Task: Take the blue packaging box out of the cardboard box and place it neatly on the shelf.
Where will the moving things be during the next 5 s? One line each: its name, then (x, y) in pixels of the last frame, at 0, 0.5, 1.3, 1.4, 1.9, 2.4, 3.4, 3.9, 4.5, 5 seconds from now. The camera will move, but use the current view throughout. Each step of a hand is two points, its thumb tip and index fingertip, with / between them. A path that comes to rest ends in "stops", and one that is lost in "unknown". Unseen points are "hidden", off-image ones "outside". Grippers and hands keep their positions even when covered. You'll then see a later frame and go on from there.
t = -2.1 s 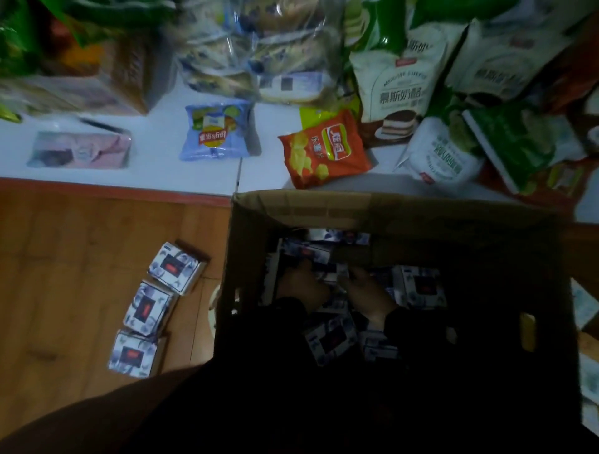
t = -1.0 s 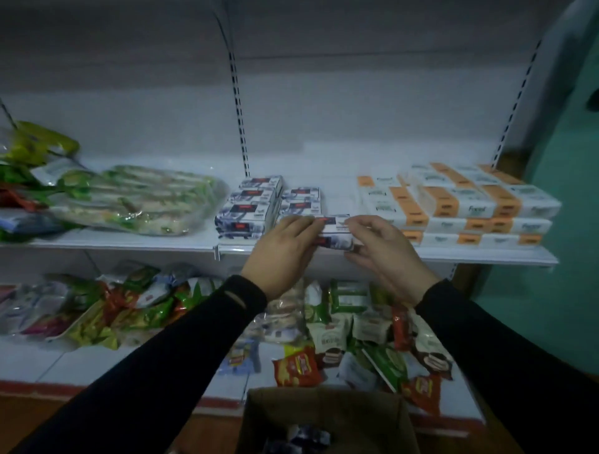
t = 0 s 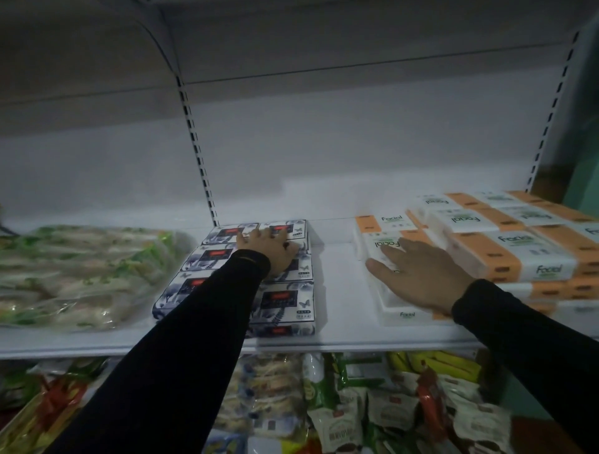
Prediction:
blue and white tissue pack: hidden hidden outside outside outside outside (336, 347) (279, 255) (281, 259) (278, 251)
left hand: (295, 244)/(283, 228) (280, 223)/(267, 213) outside outside outside outside (307, 404)/(324, 342) (288, 276)/(288, 255) (301, 270)/(295, 246) outside/(322, 418)
right hand: (369, 260)/(379, 245) (370, 251)/(378, 234) outside outside outside outside (360, 319)/(354, 324) (386, 261)/(391, 240) (390, 268)/(393, 250) outside/(416, 435)

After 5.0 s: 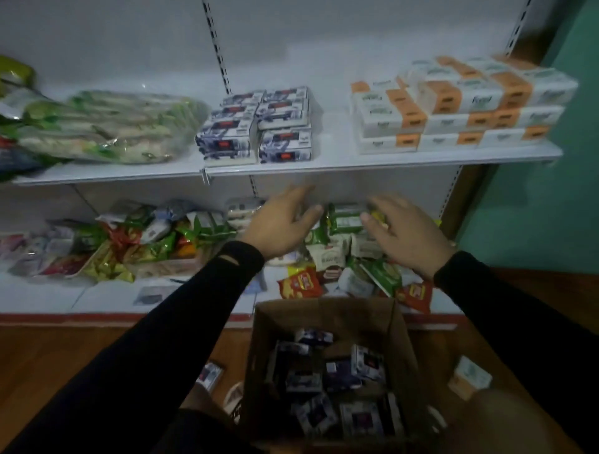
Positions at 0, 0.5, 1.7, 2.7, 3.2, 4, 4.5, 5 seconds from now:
blue and white tissue pack: (304, 381) (304, 381) (326, 310) (284, 128) stops
blue and white tissue pack: (368, 363) (368, 363) (368, 363) (368, 363) (368, 363) (368, 363) (366, 364) (362, 376)
left hand: (319, 206)/(312, 183) (307, 338)/(298, 330) (314, 323)/(313, 303) (284, 144)/(280, 118) (277, 135)/(274, 113) (311, 287)/(301, 265) (344, 351)/(338, 341) (357, 357)/(353, 350)
right hand: (364, 215)/(368, 195) (334, 334)/(341, 323) (336, 309)/(337, 307) (360, 114)/(367, 98) (356, 123)/(365, 105) (360, 289)/(366, 265) (356, 361)/(366, 355) (364, 381)/(365, 374)

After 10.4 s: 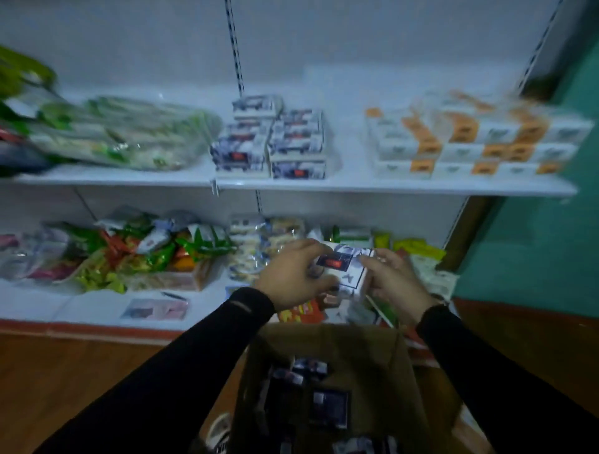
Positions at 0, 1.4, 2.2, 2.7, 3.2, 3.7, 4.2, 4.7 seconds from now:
blue and white tissue pack: (343, 269) (247, 117) stops
blue and white tissue pack: (310, 366) (310, 366) (310, 366) (310, 366) (310, 366) (310, 366) (326, 379) (347, 277)
left hand: (337, 279)/(332, 251) (256, 118)/(251, 123) (258, 112)/(250, 105) (294, 183)/(285, 161) (307, 353)/(303, 343) (304, 371)/(290, 365) (315, 383)/(307, 375) (336, 309)/(340, 271)
right hand: (359, 257)/(360, 256) (362, 142)/(378, 132) (364, 143)/(380, 128) (368, 204)/(376, 179) (344, 352)/(350, 338) (324, 369)/(325, 371) (337, 365)/(338, 373) (360, 279)/(366, 276)

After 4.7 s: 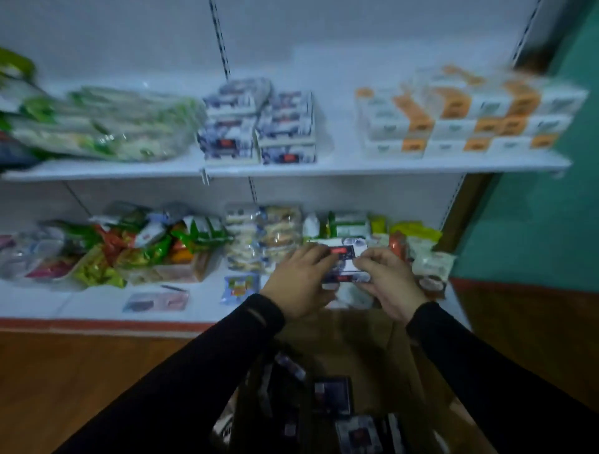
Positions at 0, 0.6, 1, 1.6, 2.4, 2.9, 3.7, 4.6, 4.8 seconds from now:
blue and white tissue pack: (341, 260) (246, 107) (229, 118) (226, 117) (220, 117) stops
blue and white tissue pack: (331, 396) (331, 396) (331, 396) (331, 396) (331, 396) (331, 396) (341, 369) (314, 115) (300, 81)
left hand: (331, 292)/(333, 255) (230, 121)/(235, 92) (223, 138)/(219, 109) (235, 120)/(226, 113) (312, 278)/(303, 255) (328, 376)/(318, 376) (332, 371)/(324, 355) (292, 144)/(303, 103) (283, 105)/(290, 72)
right hand: (353, 262)/(359, 259) (360, 118)/(366, 108) (362, 140)/(379, 117) (361, 139)/(378, 118) (362, 279)/(369, 254) (349, 375)/(354, 375) (350, 345)/(351, 359) (370, 114)/(367, 113) (376, 109)/(383, 98)

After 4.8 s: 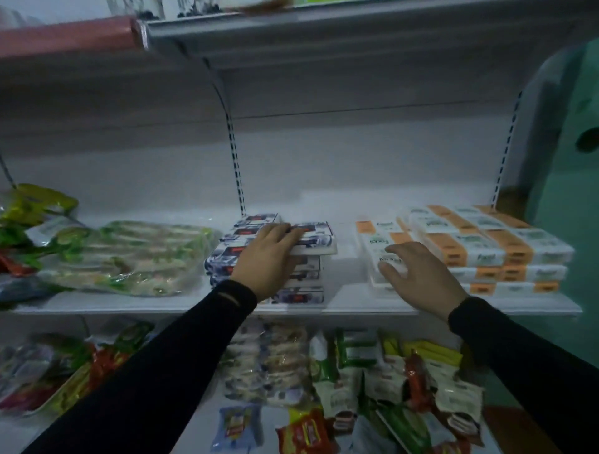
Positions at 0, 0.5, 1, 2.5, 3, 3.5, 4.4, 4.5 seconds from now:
blue and white tissue pack: (309, 239) (306, 223) (301, 221) hidden hidden hidden (297, 232) (297, 232)
left hand: (293, 257)/(300, 230) (311, 235)/(308, 217) (316, 228)/(304, 223) outside outside outside outside outside/(363, 438)
right hand: (381, 264)/(385, 248) (377, 253)/(381, 241) (376, 255)/(379, 247) outside outside outside outside (376, 440)/(375, 429)

